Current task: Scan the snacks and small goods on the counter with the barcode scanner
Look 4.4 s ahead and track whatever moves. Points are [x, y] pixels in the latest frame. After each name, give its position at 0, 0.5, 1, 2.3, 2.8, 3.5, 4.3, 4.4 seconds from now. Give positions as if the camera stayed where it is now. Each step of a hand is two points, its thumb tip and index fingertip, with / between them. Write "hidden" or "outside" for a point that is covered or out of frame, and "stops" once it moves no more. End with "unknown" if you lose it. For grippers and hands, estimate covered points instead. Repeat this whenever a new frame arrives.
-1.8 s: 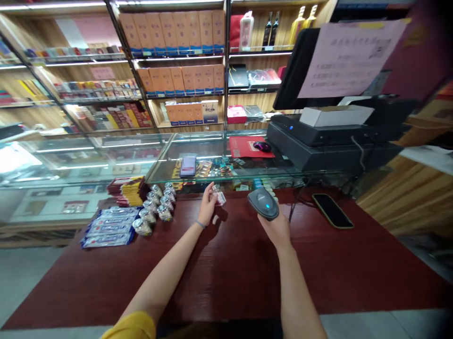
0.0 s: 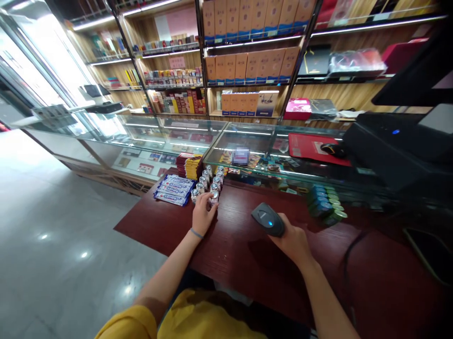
gray handheld barcode scanner: [268, 219] [269, 219] [269, 220] [340, 216] [400, 236] [344, 219] [261, 225] [262, 224]
blue-green mint tin: hidden hidden hidden hidden [329, 209] [278, 196] [239, 192] [239, 192]
left hand: [217, 204]/[215, 195] [214, 203]/[212, 194] [214, 202]/[211, 191] [283, 203]/[284, 190] [324, 215]/[331, 204] [274, 192]/[271, 185] [237, 187]/[238, 182] [237, 187]/[238, 182]
right hand: [270, 229]/[273, 218] [270, 228]/[274, 218] [271, 228]/[274, 217] [330, 222]/[343, 216] [376, 236]/[390, 235] [333, 224]/[342, 218] [271, 234]/[269, 225] [271, 233]/[270, 223]

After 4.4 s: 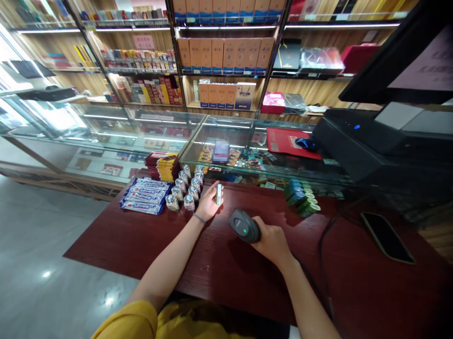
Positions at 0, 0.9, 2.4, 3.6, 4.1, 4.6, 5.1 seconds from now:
gray handheld barcode scanner: [244, 226] [257, 220] [264, 218] [290, 210] [346, 216] [346, 216] [311, 211]
blue-green mint tin: [219, 194] [215, 180] [214, 174] stops
blue-green mint tin: hidden hidden hidden hidden [301, 199] [300, 199] [253, 195]
left hand: [217, 188]/[218, 182] [220, 181]/[214, 174] [217, 177]/[212, 173] [237, 183]/[230, 173] [293, 202]/[295, 190] [297, 202]/[303, 195] [252, 190]/[252, 182]
right hand: [254, 235]/[252, 225] [260, 229]/[263, 217] [265, 224]/[270, 215] [289, 219]/[296, 212] [336, 222]/[349, 219] [338, 223]/[353, 220] [308, 220]/[312, 213]

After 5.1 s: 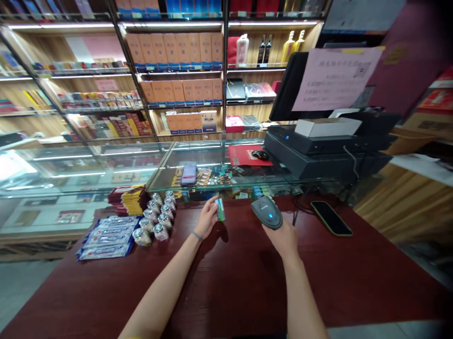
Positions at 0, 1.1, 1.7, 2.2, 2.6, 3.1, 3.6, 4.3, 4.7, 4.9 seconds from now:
gray handheld barcode scanner: [267, 212] [216, 240] [222, 235] [231, 229] [234, 228] [234, 228] [237, 225] [283, 208] [297, 210] [297, 210]
blue-green mint tin: [220, 209] [191, 216] [187, 211] [185, 203] [185, 198] stops
left hand: [218, 205]/[219, 198] [187, 210]/[189, 203] [192, 213]/[184, 203] [190, 205]/[184, 201] [190, 200]/[183, 197] [190, 199]/[181, 196] [194, 200]/[181, 192] [251, 207]/[246, 194] [260, 204]/[260, 191] [258, 204]/[261, 194]
right hand: [266, 221]/[269, 214] [225, 247]/[221, 238] [227, 242]/[225, 232] [235, 236]/[235, 226] [236, 236]/[237, 226] [238, 236]/[237, 226] [238, 233]/[240, 224] [279, 217]/[286, 210] [289, 217]/[297, 213] [289, 217]/[298, 212]

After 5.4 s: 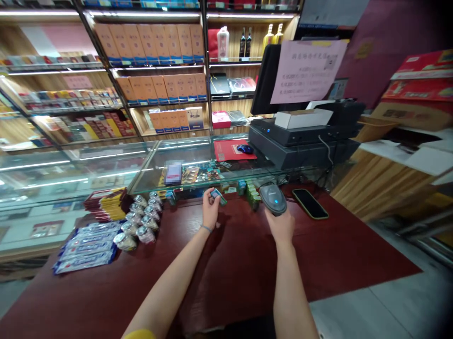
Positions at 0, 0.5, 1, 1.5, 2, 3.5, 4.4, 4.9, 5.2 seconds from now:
gray handheld barcode scanner: [273, 199] [239, 208] [202, 238] [203, 237] [208, 231] [214, 226] [256, 201] [281, 200] [279, 200]
blue-green mint tin: [219, 196] [178, 212] [175, 215] [175, 215] [171, 212] [169, 199] stops
left hand: [219, 197]/[214, 190] [176, 209]/[176, 202] [173, 210]/[176, 205] [174, 210]/[176, 205] [177, 213]/[170, 205] [174, 203]/[164, 199] [212, 197]/[203, 186] [258, 206]/[255, 193] [256, 206]/[257, 199]
right hand: [266, 207]/[275, 203] [237, 216]/[243, 207] [210, 243]/[206, 227] [212, 244]/[207, 233] [214, 238]/[212, 226] [218, 233]/[218, 222] [253, 210]/[259, 201] [273, 206]/[281, 201] [273, 206]/[280, 201]

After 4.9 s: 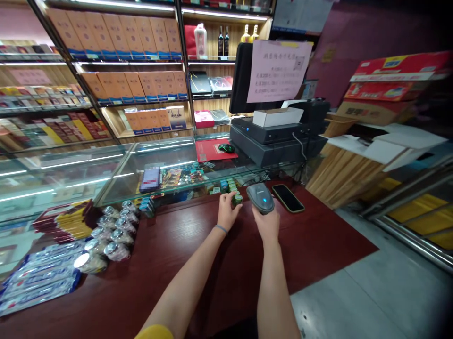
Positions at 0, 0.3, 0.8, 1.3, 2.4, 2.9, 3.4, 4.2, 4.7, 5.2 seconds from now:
gray handheld barcode scanner: [260, 198] [259, 199] [239, 203] [187, 239] [194, 231] [202, 225] [206, 222] [209, 220] [230, 204] [269, 198]
green mint tin: [238, 200] [237, 200] [197, 210] [159, 220] [160, 211] [166, 202] [165, 201] stops
left hand: [240, 206]/[236, 193] [239, 206]/[239, 198] [195, 209]/[192, 201] [155, 216]/[159, 209] [166, 212]/[158, 205] [171, 203]/[163, 201] [170, 204]/[163, 201] [172, 202]/[161, 197] [192, 204]/[187, 196] [238, 204]/[234, 191]
right hand: [253, 205]/[261, 199] [253, 205]/[260, 199] [234, 211]/[240, 202] [193, 246]/[192, 229] [196, 240]/[198, 229] [202, 234]/[205, 225] [206, 231]/[209, 223] [207, 229]/[211, 220] [227, 213]/[233, 205] [259, 204]/[264, 200]

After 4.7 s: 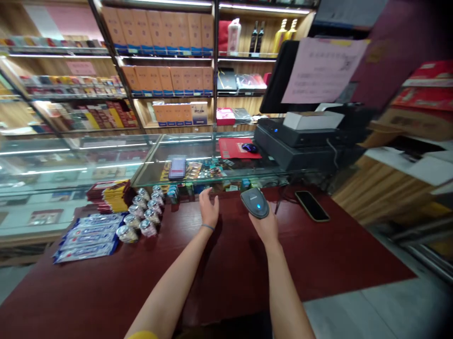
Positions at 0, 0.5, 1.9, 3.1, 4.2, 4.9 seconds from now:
gray handheld barcode scanner: [255, 202] [296, 202] [206, 232] [223, 218] [227, 218] [260, 201]
green mint tin: hidden [259, 197] [182, 206] [189, 197] [189, 191] [191, 193]
left hand: [216, 197]/[212, 189] [260, 203]/[257, 190] [181, 203]/[182, 197] [195, 198]/[189, 193] [195, 192]/[186, 189] [224, 197]/[218, 187]
right hand: [251, 211]/[257, 204] [285, 206]/[289, 203] [214, 239]/[212, 222] [225, 226]/[228, 216] [228, 225]/[230, 215] [257, 210]/[263, 202]

